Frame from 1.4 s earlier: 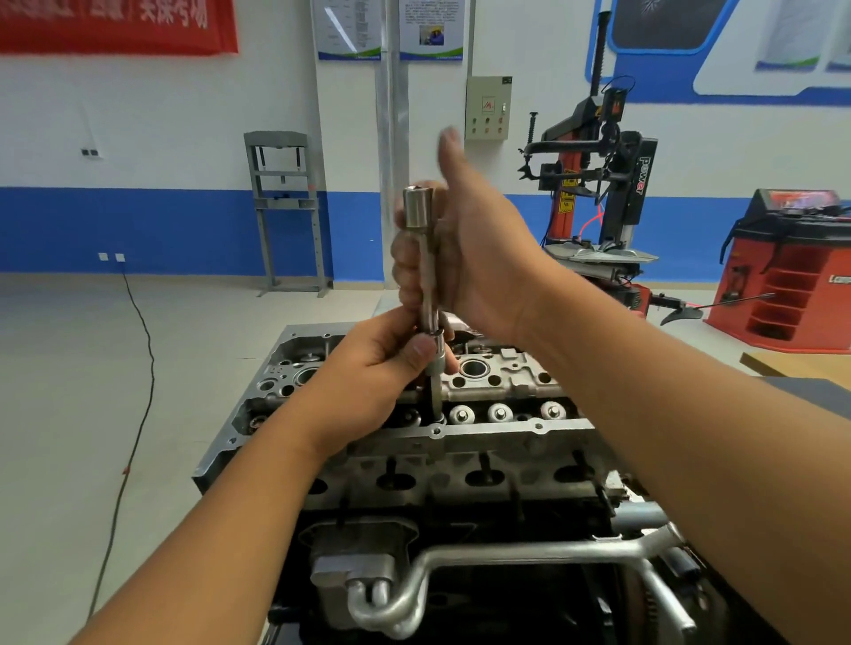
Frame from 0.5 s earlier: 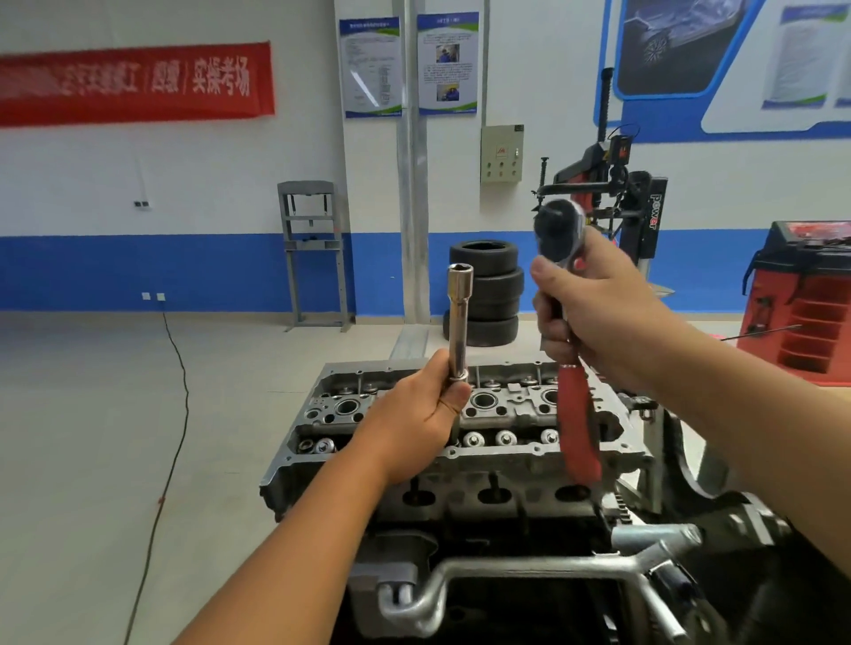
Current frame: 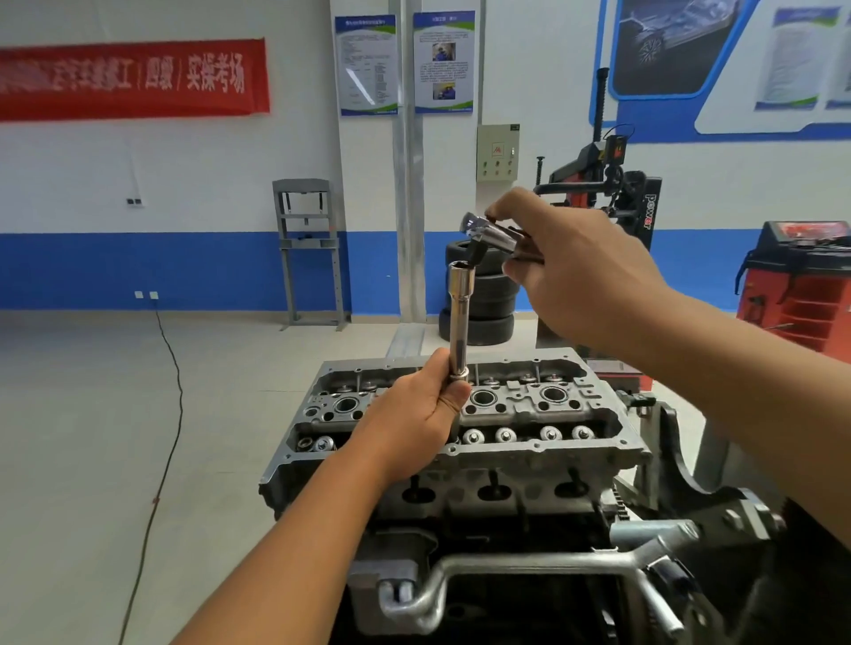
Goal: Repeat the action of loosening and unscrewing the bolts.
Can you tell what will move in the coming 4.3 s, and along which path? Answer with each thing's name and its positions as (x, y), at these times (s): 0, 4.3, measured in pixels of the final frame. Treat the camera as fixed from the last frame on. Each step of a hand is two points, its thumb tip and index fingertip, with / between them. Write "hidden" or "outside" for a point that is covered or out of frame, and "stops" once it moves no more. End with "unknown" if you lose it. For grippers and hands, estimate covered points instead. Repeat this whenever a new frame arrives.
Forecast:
chrome socket extension bar with bit: (459, 346) (463, 278)
red-handled ratchet wrench: (521, 246) (544, 260)
left hand: (468, 378)/(464, 388) (480, 281)/(480, 305)
right hand: (510, 253)/(495, 216) (604, 292)/(605, 296)

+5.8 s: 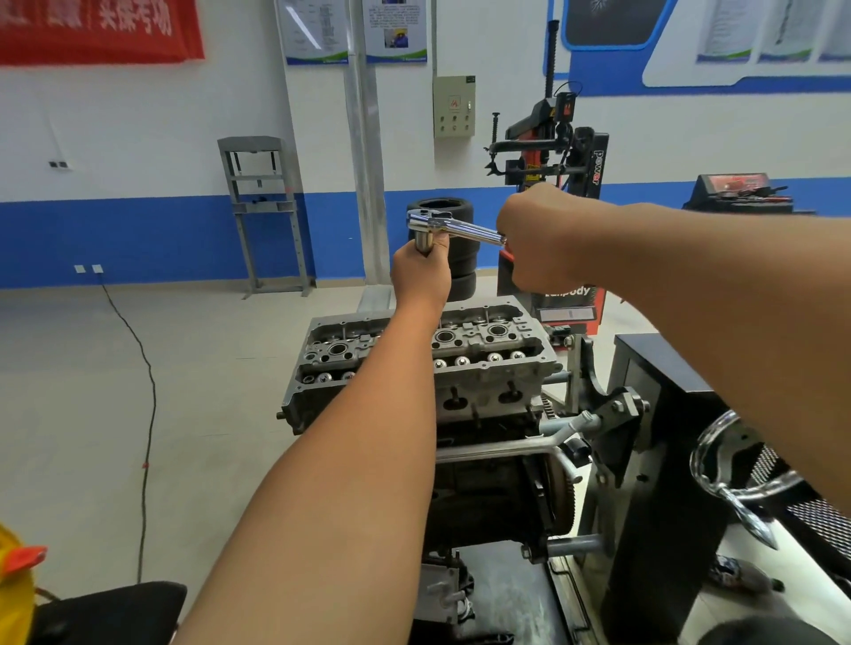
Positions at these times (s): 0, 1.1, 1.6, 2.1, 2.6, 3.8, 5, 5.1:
chrome socket extension bar with bit: (424, 245) (421, 244) (417, 246) (411, 250) (410, 252) (419, 250) (414, 293) (414, 292)
red-handled ratchet wrench: (485, 235) (504, 227) (507, 220) (498, 211) (409, 220) (462, 106) (500, 310) (500, 310)
left hand: (440, 232)/(444, 260) (438, 232)/(441, 255) (435, 234)/(444, 261) (433, 237)/(428, 264) (425, 240)/(422, 269) (437, 244)/(431, 271) (412, 293)/(428, 293) (412, 303)/(428, 302)
right hand: (528, 254)/(531, 254) (545, 238)/(544, 244) (538, 232)/(551, 231) (518, 206)/(538, 218) (410, 224)/(415, 227) (453, 128)/(455, 111) (409, 242)/(402, 262) (412, 247)/(401, 269)

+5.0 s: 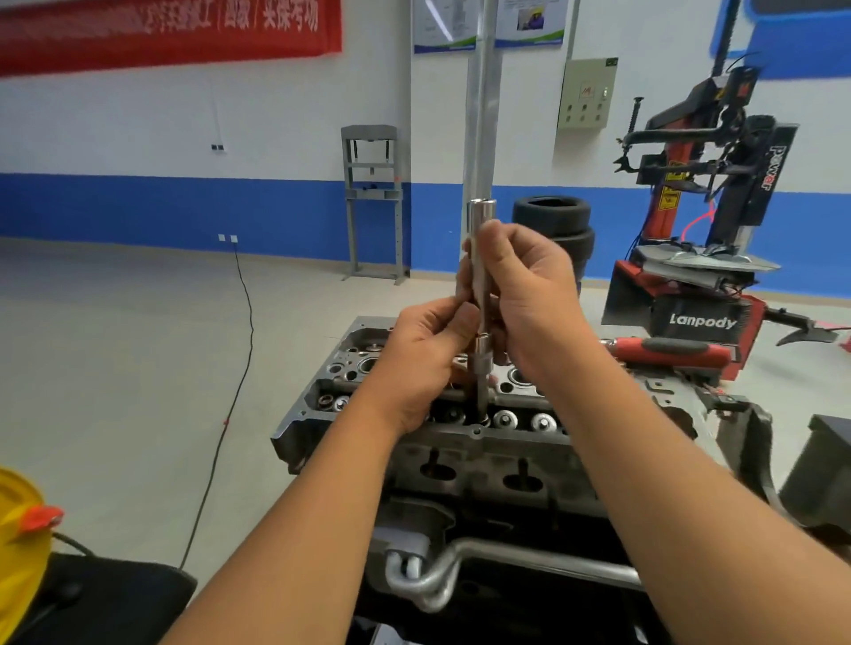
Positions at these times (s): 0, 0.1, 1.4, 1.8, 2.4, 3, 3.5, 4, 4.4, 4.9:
chrome socket extension bar with bit: (481, 306) (482, 304) (482, 272) (485, 274) (484, 265) (495, 265) (484, 272) (505, 268) stops
left hand: (478, 306)/(504, 309) (477, 320)/(503, 323) (487, 326)/(500, 313) (490, 339)/(498, 310) (493, 337)/(501, 310) (494, 333)/(501, 312) (464, 318)/(496, 324) (492, 334)/(502, 311) (500, 346)/(496, 315) (497, 344)/(493, 315)
right hand: (483, 222)/(469, 255) (488, 232)/(466, 266) (455, 294)/(475, 303) (483, 292)/(459, 311) (482, 286)/(468, 298) (490, 281)/(473, 294) (462, 302)/(455, 312) (487, 297)/(479, 309) (483, 300)/(482, 299) (476, 303)/(485, 305)

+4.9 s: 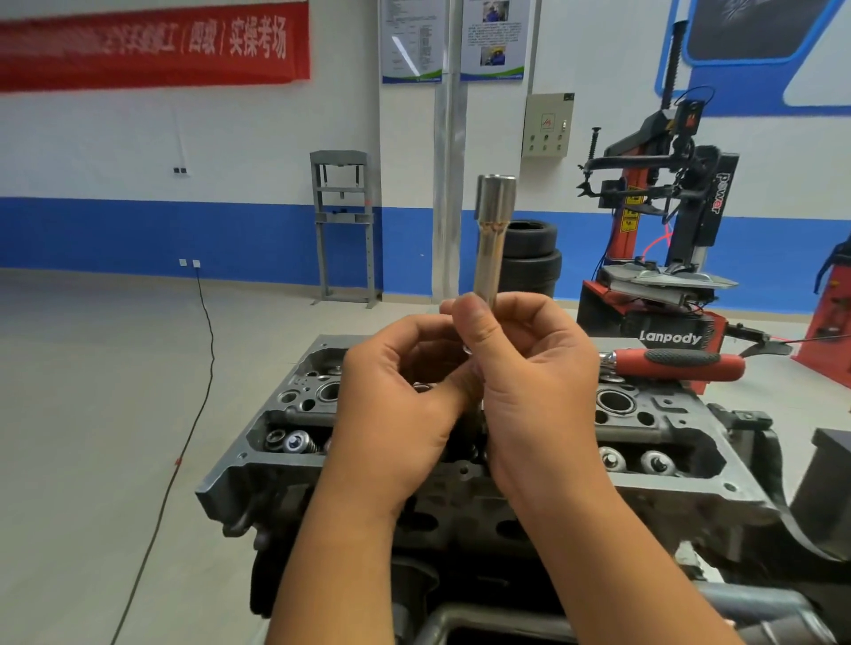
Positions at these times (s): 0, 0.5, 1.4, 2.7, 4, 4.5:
chrome socket extension bar with bit: (488, 270) (482, 270) (485, 266) (470, 264) (485, 267) (478, 266)
left hand: (483, 360)/(477, 325) (484, 354)/(477, 324) (477, 361)/(469, 328) (477, 366)/(477, 326) (494, 369)/(476, 342) (488, 362)/(481, 333)
right hand: (458, 308)/(468, 312) (460, 308)/(458, 310) (460, 301)/(464, 307) (458, 299)/(443, 315) (482, 288)/(450, 309) (485, 284)/(445, 315)

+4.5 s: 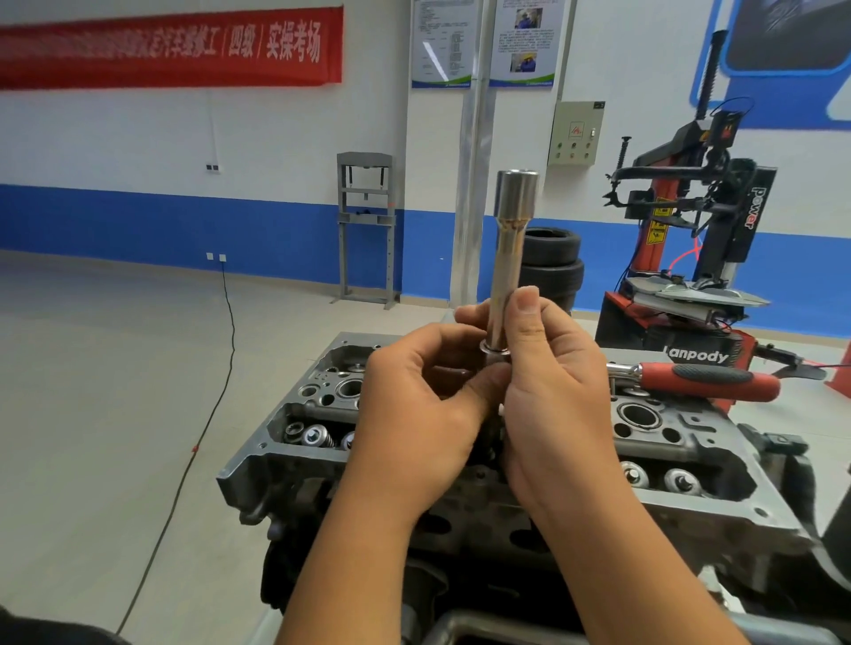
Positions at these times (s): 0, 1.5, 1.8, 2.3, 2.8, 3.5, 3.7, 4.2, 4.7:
chrome socket extension bar with bit: (507, 270) (508, 268) (507, 261) (501, 261) (484, 265) (505, 264) (492, 266) (500, 258) (502, 260)
left hand: (511, 368)/(506, 338) (508, 358)/(531, 337) (499, 368)/(505, 342) (500, 362)/(520, 338) (497, 356)/(517, 334) (504, 367)/(503, 338) (497, 364)/(512, 333) (493, 363)/(496, 338) (497, 365)/(497, 341)
right hand: (514, 289)/(470, 318) (519, 292)/(477, 315) (500, 302)/(475, 318) (500, 293)/(460, 321) (490, 293)/(457, 325) (483, 302)/(482, 316) (496, 295)/(466, 318) (479, 297)/(476, 310) (487, 297)/(477, 311)

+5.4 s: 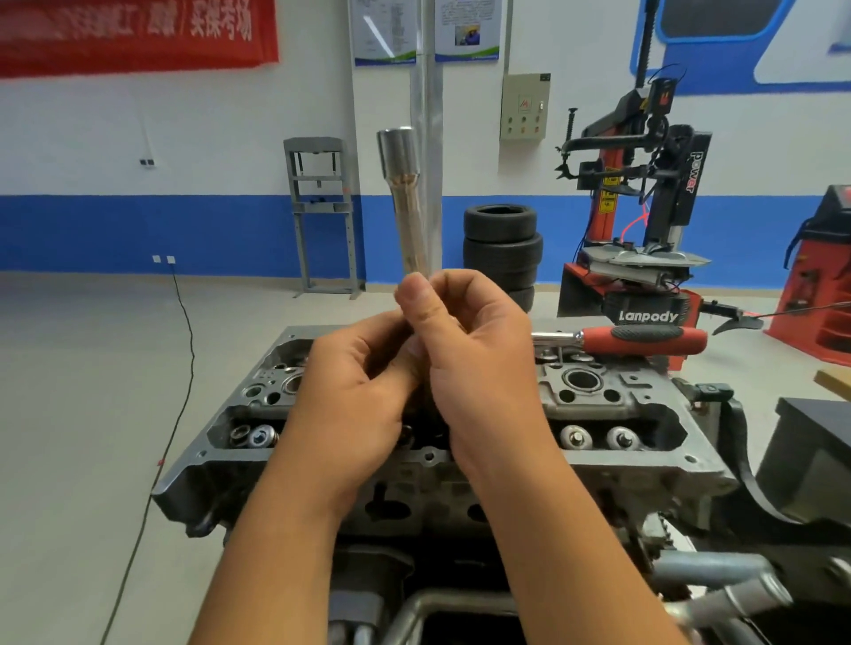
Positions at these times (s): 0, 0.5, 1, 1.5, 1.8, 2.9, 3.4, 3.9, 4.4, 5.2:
chrome socket extension bar with bit: (411, 239) (426, 237) (435, 234) (440, 235) (442, 237) (437, 240) (417, 244) (414, 244) (419, 240) (429, 234)
left hand: (428, 333)/(449, 310) (429, 338)/(451, 311) (446, 336)/(466, 309) (445, 340)/(470, 320) (451, 360)/(437, 329) (440, 347)/(440, 321) (436, 351)/(435, 317) (431, 352)/(428, 320) (435, 350)/(420, 321) (437, 342)/(429, 311)
right hand: (405, 284)/(410, 305) (418, 280)/(414, 304) (425, 277)/(409, 300) (431, 277)/(417, 298) (411, 279)/(416, 296) (404, 304)/(424, 300) (406, 312)/(417, 310) (399, 317)/(411, 309) (405, 307)/(422, 316) (418, 300)/(409, 304)

